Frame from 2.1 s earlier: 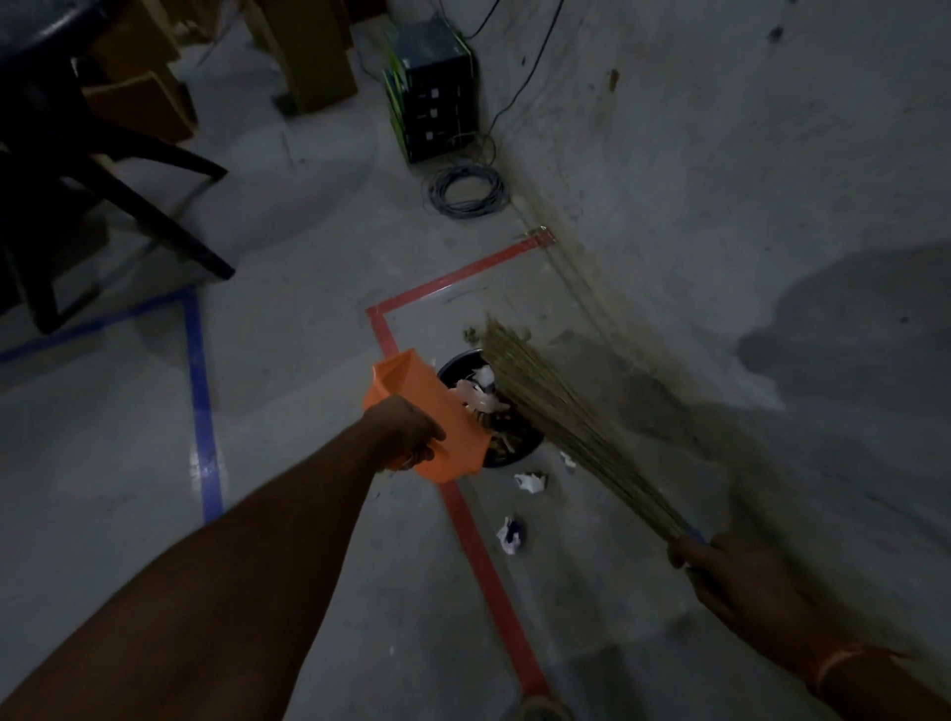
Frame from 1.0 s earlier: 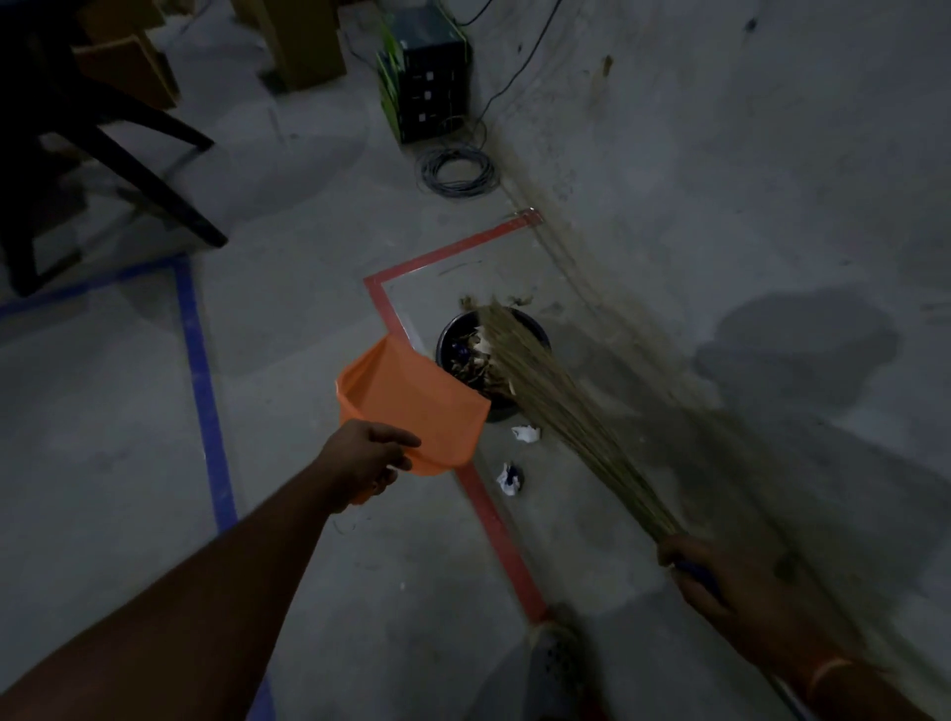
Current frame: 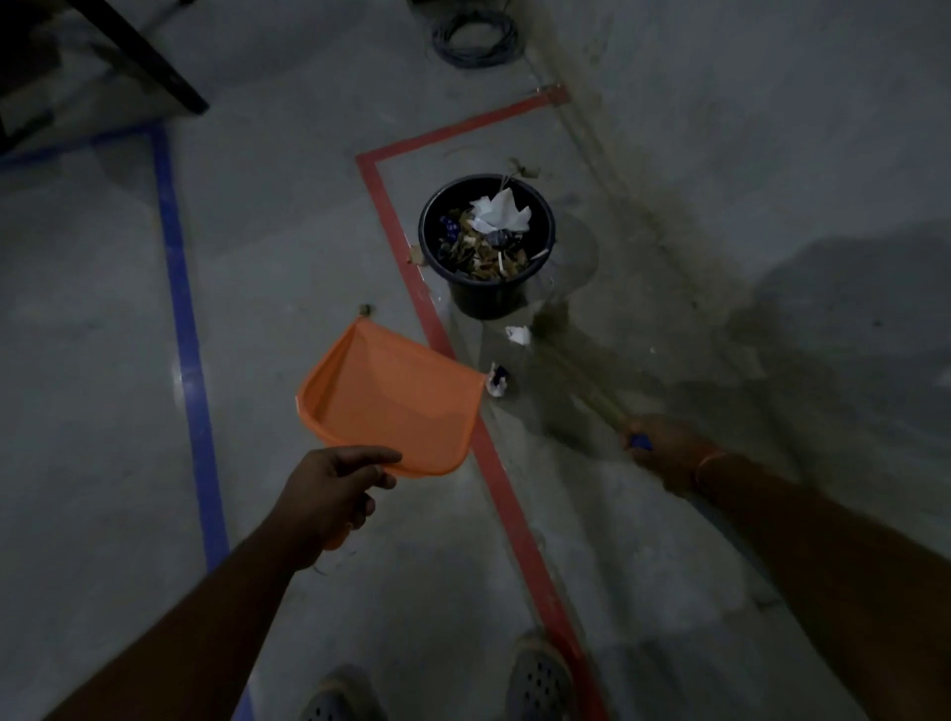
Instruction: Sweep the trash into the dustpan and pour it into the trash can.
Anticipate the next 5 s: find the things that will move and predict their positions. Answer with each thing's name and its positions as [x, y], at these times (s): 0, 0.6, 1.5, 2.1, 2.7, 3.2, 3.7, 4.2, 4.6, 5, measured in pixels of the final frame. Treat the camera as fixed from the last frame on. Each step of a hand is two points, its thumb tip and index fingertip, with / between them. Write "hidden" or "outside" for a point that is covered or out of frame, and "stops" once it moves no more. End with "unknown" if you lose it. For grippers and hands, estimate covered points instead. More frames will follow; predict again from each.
orange plastic dustpan: [391, 401] [257, 405] [159, 345] [425, 208] [410, 172] [294, 70] outside outside outside outside
grass broom with gray handle: [621, 424] [535, 489] [570, 439] [635, 286] [657, 172] [577, 30] outside outside [344, 26] [294, 41]
left hand: [374, 471]/[395, 460] [249, 489]/[270, 471] [153, 444]/[172, 423] [429, 290]/[445, 271] [417, 249]/[431, 233] [299, 160]/[321, 144] outside outside outside outside
right hand: [629, 452]/[624, 451] [562, 538]/[551, 535] [602, 508]/[595, 509] [650, 315]/[648, 313] [676, 194]/[667, 195] [595, 64]/[574, 53] outside [426, 7]/[427, 8] [318, 45]/[322, 33] [271, 59]/[274, 45]

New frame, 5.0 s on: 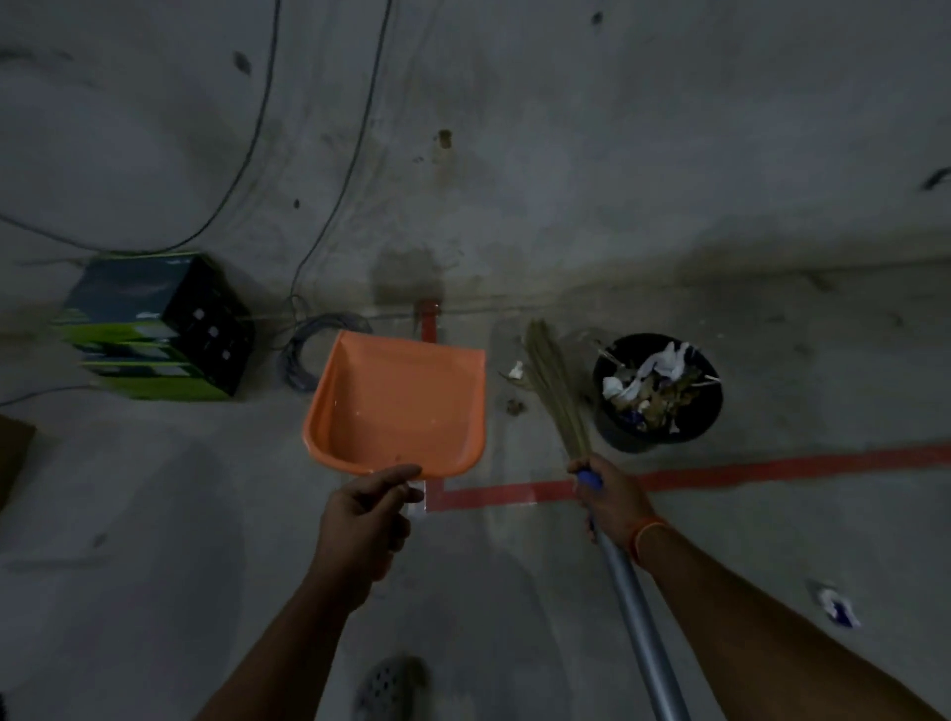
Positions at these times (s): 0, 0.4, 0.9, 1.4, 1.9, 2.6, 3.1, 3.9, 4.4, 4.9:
orange plastic dustpan: [398, 407] [375, 378] [380, 401] [415, 442] [372, 416] [425, 446] [530, 494] [732, 631] [762, 597] [734, 602]
grass broom with gray handle: [581, 455] [499, 424] [496, 500] [537, 586] [469, 493] [550, 592] [616, 640] outside outside outside
crumpled white and blue paper: [837, 607] [837, 607] [837, 607] [837, 607] [837, 607] [837, 607] [837, 607] [837, 607] [837, 607] outside
crumpled white paper: [795, 688] [795, 688] [795, 688] [795, 688] [795, 688] [795, 688] [795, 688] outside outside outside
tangled brown scrap with blue bit: hidden [537, 390] [544, 418] [632, 507] [639, 512] [639, 512] [796, 609] [916, 706] [932, 720] outside
left hand: [401, 486]/[417, 469] [374, 443]/[387, 431] [368, 461]/[381, 453] [400, 509]/[414, 501] [354, 484]/[370, 475] [401, 513]/[418, 505] [495, 564]/[512, 561] [673, 694]/[696, 705] [698, 656]/[728, 664] [670, 656]/[701, 666]
right hand: [586, 488]/[573, 479] [493, 448]/[488, 437] [480, 525]/[473, 509] [510, 614]/[507, 592] [453, 516]/[451, 499] [524, 611]/[525, 594] [587, 653]/[589, 633] outside outside outside

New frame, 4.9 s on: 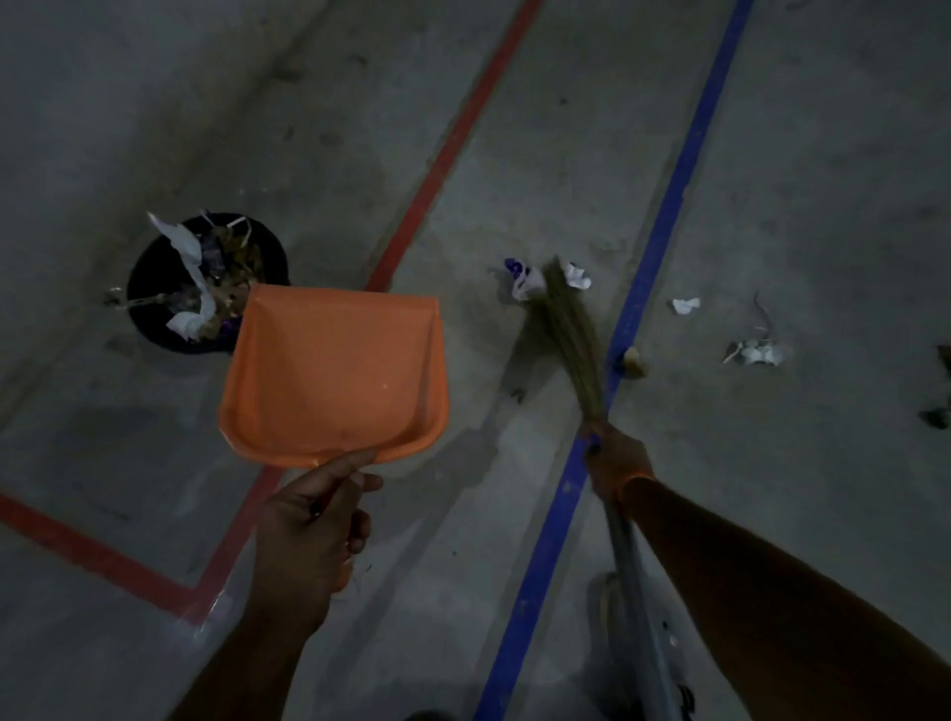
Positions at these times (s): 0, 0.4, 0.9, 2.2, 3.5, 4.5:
orange plastic dustpan: [336, 378] [374, 361] [379, 379] [550, 377] [892, 336] outside
grass broom with gray handle: [593, 415] [651, 463] [546, 511] [760, 436] outside outside
crumpled white and blue paper: [576, 277] [801, 321] [801, 321] [820, 328] outside hidden
crumpled white paper: [759, 352] [759, 352] [759, 352] [797, 354] hidden hidden
small white paper scrap: [685, 305] [685, 305] [685, 305] [802, 329] hidden hidden
tangled brown scrap with blue bit: [528, 282] [583, 287] [671, 295] [798, 299] outside [941, 342]
left hand: [351, 481]/[370, 456] [379, 464]/[399, 443] [379, 481]/[401, 461] [543, 471]/[566, 454] [855, 438]/[886, 427] outside
right hand: [591, 447]/[582, 437] [639, 499]/[632, 477] [555, 553]/[543, 536] [756, 463]/[741, 446] outside outside

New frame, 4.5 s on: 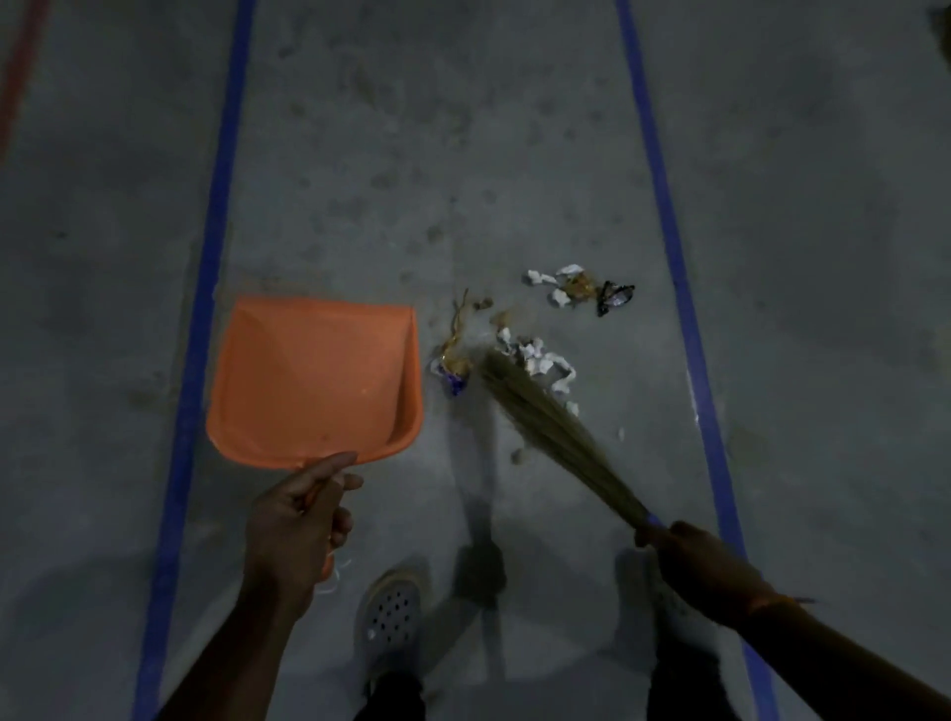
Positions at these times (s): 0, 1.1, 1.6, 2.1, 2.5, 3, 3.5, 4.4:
orange plastic dustpan: [316, 384] [642, 504] [704, 538] [719, 545] [830, 541] [904, 579] [900, 594] [753, 461]
grass broom with gray handle: [624, 502] [773, 335] [769, 360] [821, 342] [830, 332] [838, 370] [805, 366] [712, 238]
shiny dark foil wrapper: [615, 297] [626, 308] [586, 374] stops
left hand: [334, 477]/[349, 455] [700, 566]/[705, 551] [767, 585]/[761, 563] [784, 585]/[778, 562] [890, 557]/[873, 538] outside/[939, 560] outside/[941, 576] [811, 468]/[794, 455]
right hand: [654, 555]/[636, 549] [800, 357]/[785, 353] [801, 372]/[784, 373] [865, 352]/[859, 353] [858, 328]/[853, 336] [868, 358]/[863, 368] [826, 362]/[823, 371] [737, 240]/[729, 245]

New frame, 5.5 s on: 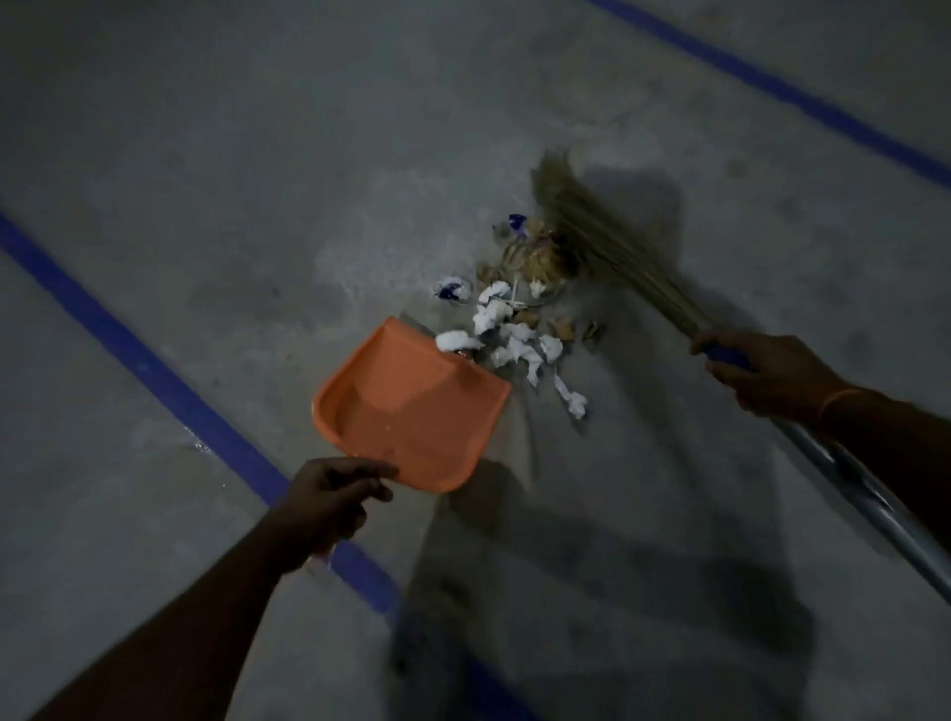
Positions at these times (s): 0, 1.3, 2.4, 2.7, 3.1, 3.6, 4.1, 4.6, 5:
orange plastic dustpan: [412, 407] [458, 411] [450, 413] [457, 406] [434, 464] [457, 499] [466, 484] [431, 469] [391, 484]
grass broom with gray handle: [695, 327] [687, 379] [678, 467] [691, 426] [743, 469] [683, 505] [653, 536] [690, 466] [654, 378]
tangled brown scrap with blue bit: [541, 256] [524, 269] [457, 374] [443, 369] [418, 424] [441, 461] [431, 440] [398, 434] [363, 461]
shiny dark foil wrapper: hidden [465, 332] [455, 324] [452, 321] [460, 356] [460, 356] [414, 390] [384, 392] [384, 392]
white paper wad: hidden hidden hidden [498, 252] [502, 228] stops
left hand: [372, 484]/[392, 477] [421, 475]/[443, 466] [431, 460]/[452, 452] [421, 471]/[441, 460] [387, 539]/[409, 529] [407, 575]/[430, 568] [426, 545]/[449, 536] [391, 548]/[411, 534] [352, 570]/[374, 555]
right hand: [712, 361]/[697, 356] [708, 408]/[695, 406] [732, 516]/[714, 511] [824, 589]/[806, 589] [772, 545]/[755, 535] [731, 568]/[711, 550] [705, 590]/[686, 581] [723, 510]/[706, 502] [673, 414]/[659, 408]

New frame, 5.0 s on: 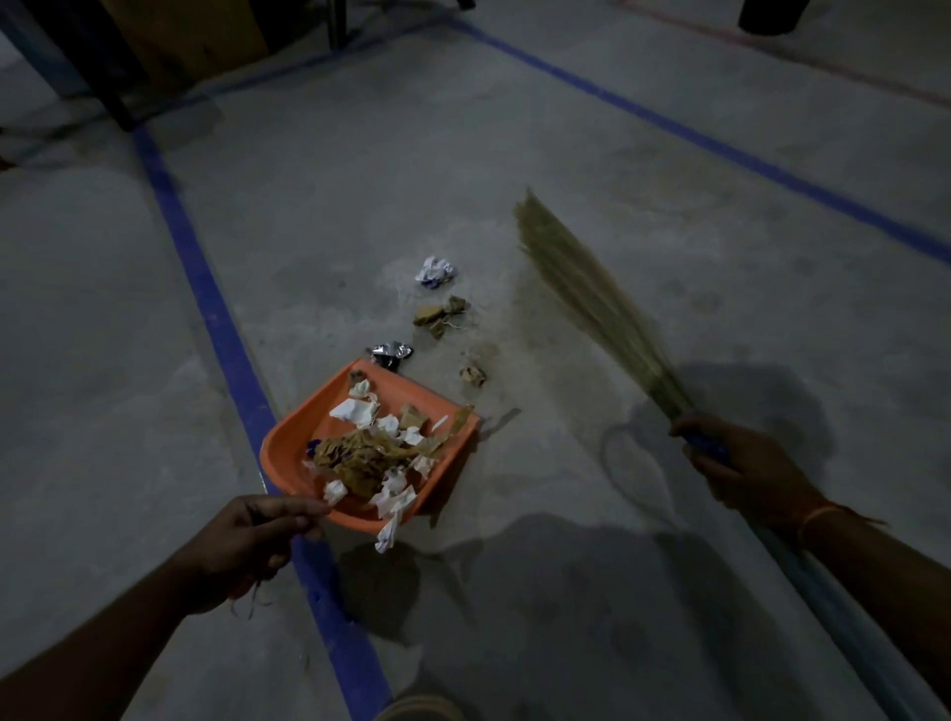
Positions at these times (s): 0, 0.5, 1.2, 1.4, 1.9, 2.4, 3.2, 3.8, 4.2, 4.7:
orange plastic dustpan: [369, 447] [344, 424] [302, 461] [314, 455] [320, 424] [308, 443] [336, 437] [339, 498] [376, 465] [386, 426]
grass broom with gray handle: [673, 403] [593, 372] [569, 345] [565, 363] [542, 429] [531, 472] [580, 428] [651, 436] [587, 512] [604, 497]
crumpled white and blue paper: [434, 272] [434, 272] [434, 272] [414, 285] [357, 348] [350, 360] [340, 375] [345, 425] [386, 398] [382, 379]
tangled brown scrap with blue bit: [360, 458] [338, 431] [295, 470] [303, 466] [317, 430] [308, 444] [327, 447] [322, 510] [359, 473] [376, 434]
shiny dark foil wrapper: [389, 354] [389, 354] [324, 378] [343, 370] [372, 388] [373, 397] [375, 411] [367, 484] [413, 451] [423, 419]
left hand: [297, 521]/[325, 511] [280, 494]/[305, 484] [225, 547]/[250, 536] [227, 535]/[253, 529] [252, 483]/[278, 478] [260, 495]/[286, 486] [274, 498]/[300, 490] [243, 570]/[269, 567] [300, 524]/[325, 522] [331, 477]/[355, 472]
right hand: [692, 450]/[675, 437] [616, 407]/[601, 400] [593, 374]/[581, 370] [593, 395]/[581, 390] [587, 473]/[573, 466] [590, 520]/[570, 517] [631, 483]/[605, 464] [690, 488]/[671, 484] [643, 575]/[619, 560] [668, 566]/[643, 548]

